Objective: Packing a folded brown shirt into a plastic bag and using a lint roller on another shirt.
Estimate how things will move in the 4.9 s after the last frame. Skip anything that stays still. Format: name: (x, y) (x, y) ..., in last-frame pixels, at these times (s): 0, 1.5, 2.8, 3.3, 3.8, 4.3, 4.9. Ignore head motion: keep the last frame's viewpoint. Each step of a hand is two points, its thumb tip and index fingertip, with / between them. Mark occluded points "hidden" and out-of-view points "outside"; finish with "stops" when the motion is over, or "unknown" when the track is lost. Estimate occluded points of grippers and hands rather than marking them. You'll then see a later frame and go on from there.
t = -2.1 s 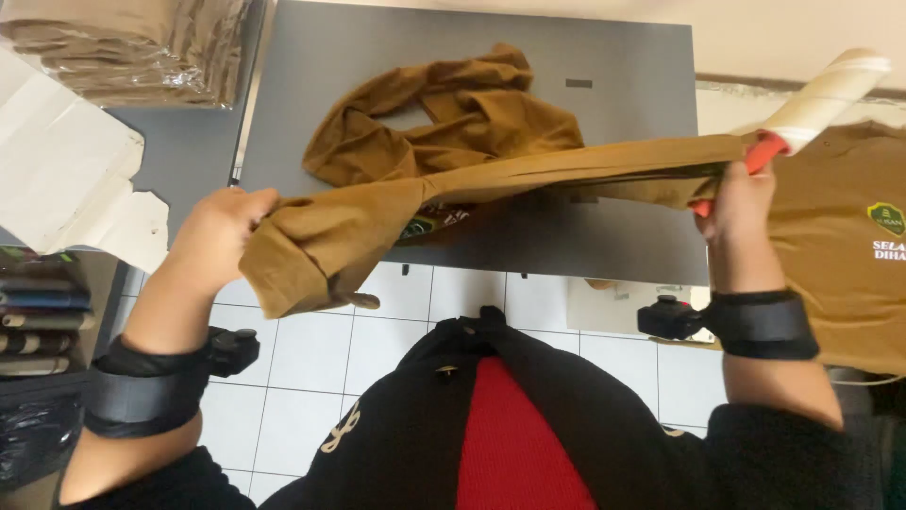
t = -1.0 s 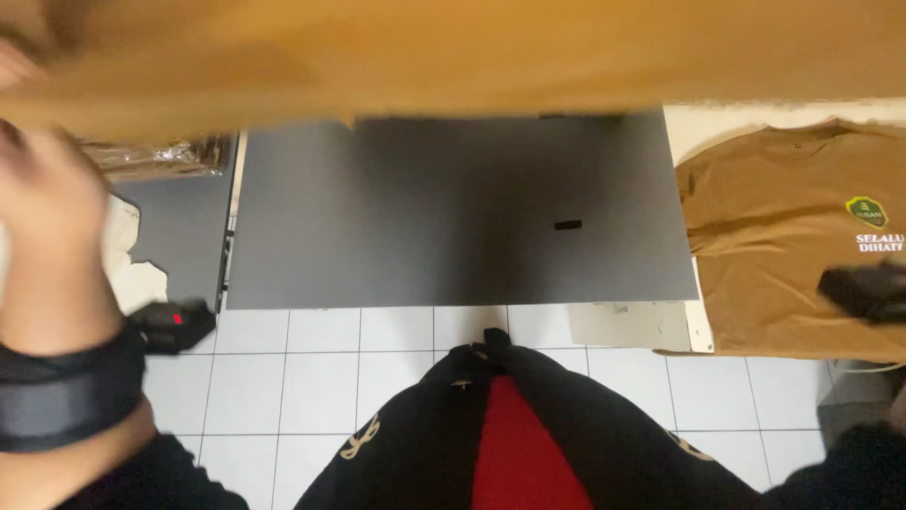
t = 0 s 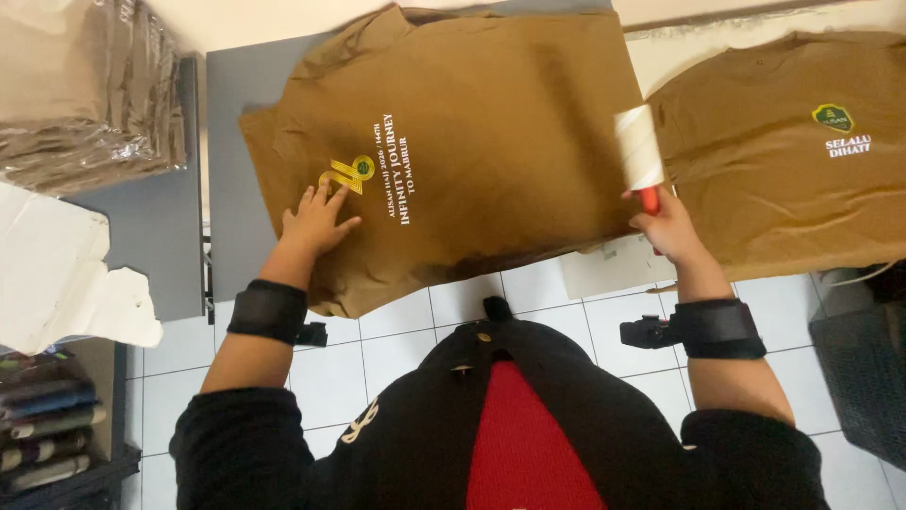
brown shirt with yellow 26 print: (460, 153) (455, 171) (436, 151) (443, 140) (429, 141) (432, 152) (420, 164)
lint roller with red handle: (640, 159) (544, 93) (503, 222) (494, 235) (675, 204) (607, 223) (478, 245)
left hand: (358, 224)/(342, 186) (342, 182)/(292, 127) (345, 259)/(326, 218) stops
right hand: (639, 218)/(634, 193) (564, 130)/(561, 120) (514, 262)/(528, 246) (512, 276)/(524, 258) (654, 245)/(676, 237) (599, 265)/(615, 257) (491, 284)/(504, 262)

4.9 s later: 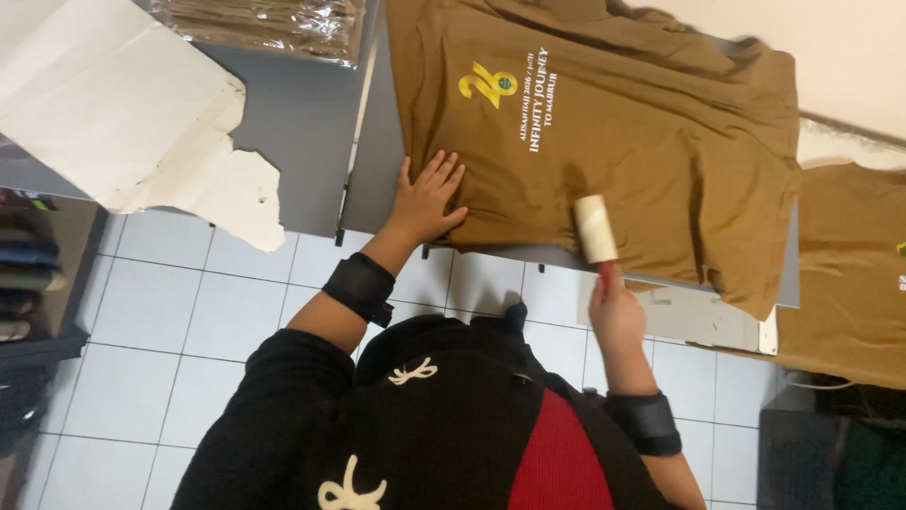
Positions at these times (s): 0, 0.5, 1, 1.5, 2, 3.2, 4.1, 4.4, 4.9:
brown shirt with yellow 26 print: (595, 142) (589, 133) (597, 125) (621, 131) (618, 136) (607, 151) (623, 128) (620, 127) (627, 136)
lint roller with red handle: (597, 239) (617, 235) (704, 240) (712, 239) (817, 302) (651, 214) (602, 206) (717, 216) (855, 263)
left hand: (462, 211)/(459, 165) (463, 210)/(460, 165) (465, 207)/(461, 162) (475, 204)/(474, 160) (476, 204)/(478, 161) (466, 223)/(472, 174) stops
right hand: (600, 281)/(617, 264) (616, 278)/(632, 266) (678, 273)/(695, 271) (690, 275)/(707, 270) (757, 304)/(764, 318) (662, 251)/(675, 240) (613, 244)/(619, 239) (702, 250)/(711, 248) (837, 288)/(840, 309)

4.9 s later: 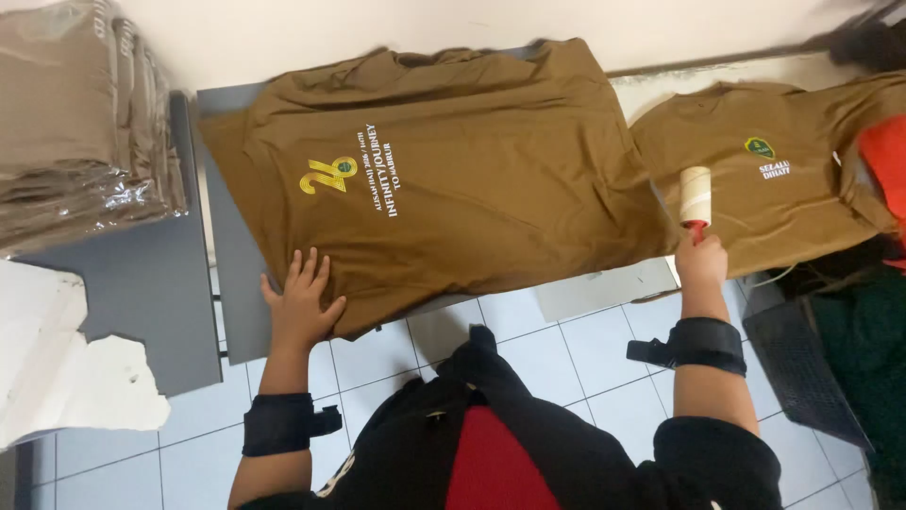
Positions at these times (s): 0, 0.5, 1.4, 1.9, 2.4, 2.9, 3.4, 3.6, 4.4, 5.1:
brown shirt with yellow 26 print: (453, 177) (465, 193) (458, 202) (474, 180) (450, 180) (445, 181) (452, 175) (442, 173) (467, 186) (453, 185)
lint roller with red handle: (695, 204) (666, 162) (660, 183) (461, 248) (481, 192) (362, 282) (600, 174) (645, 180) (615, 153) (421, 247)
left hand: (343, 300)/(327, 259) (339, 312)/(324, 272) (330, 315)/(312, 274) (352, 312)/(314, 259) (349, 308)/(293, 255) (346, 311)/(291, 252) (342, 309)/(288, 254) (340, 312)/(286, 255) (346, 324)/(295, 266) (345, 318)/(293, 262)
right hand: (692, 231)/(704, 246) (649, 205)/(663, 214) (655, 217)/(668, 215) (498, 276)/(492, 249) (487, 233)/(489, 214) (400, 312)/(387, 291) (596, 213)/(606, 195) (638, 217)/(652, 200) (601, 193)/(614, 163) (463, 270)/(453, 254)

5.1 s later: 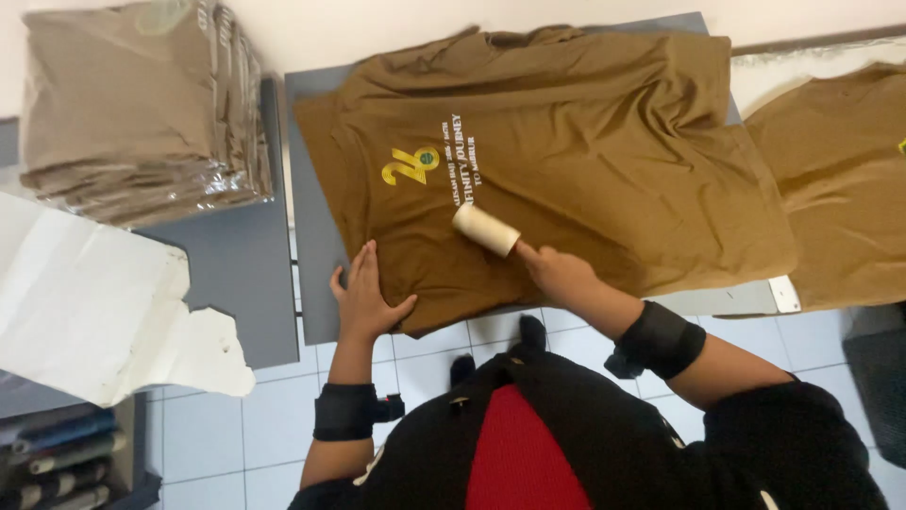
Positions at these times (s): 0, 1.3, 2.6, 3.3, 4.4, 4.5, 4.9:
brown shirt with yellow 26 print: (535, 173) (551, 191) (528, 180) (517, 180) (520, 180) (520, 183) (520, 199)
lint roller with red handle: (494, 235) (700, 141) (627, 246) (632, 260) (555, 239) (501, 253) (630, 219)
left hand: (416, 302)/(370, 244) (410, 309)/(374, 253) (400, 299)/(384, 248) (398, 295)/(381, 244) (401, 298)/(390, 256) (399, 302)/(392, 273) (409, 326)/(390, 339)
right hand: (537, 262)/(527, 244) (711, 178)/(721, 170) (630, 293)/(649, 275) (631, 304)/(652, 283) (578, 283)/(591, 263) (533, 288)/(540, 266) (625, 261)/(647, 244)

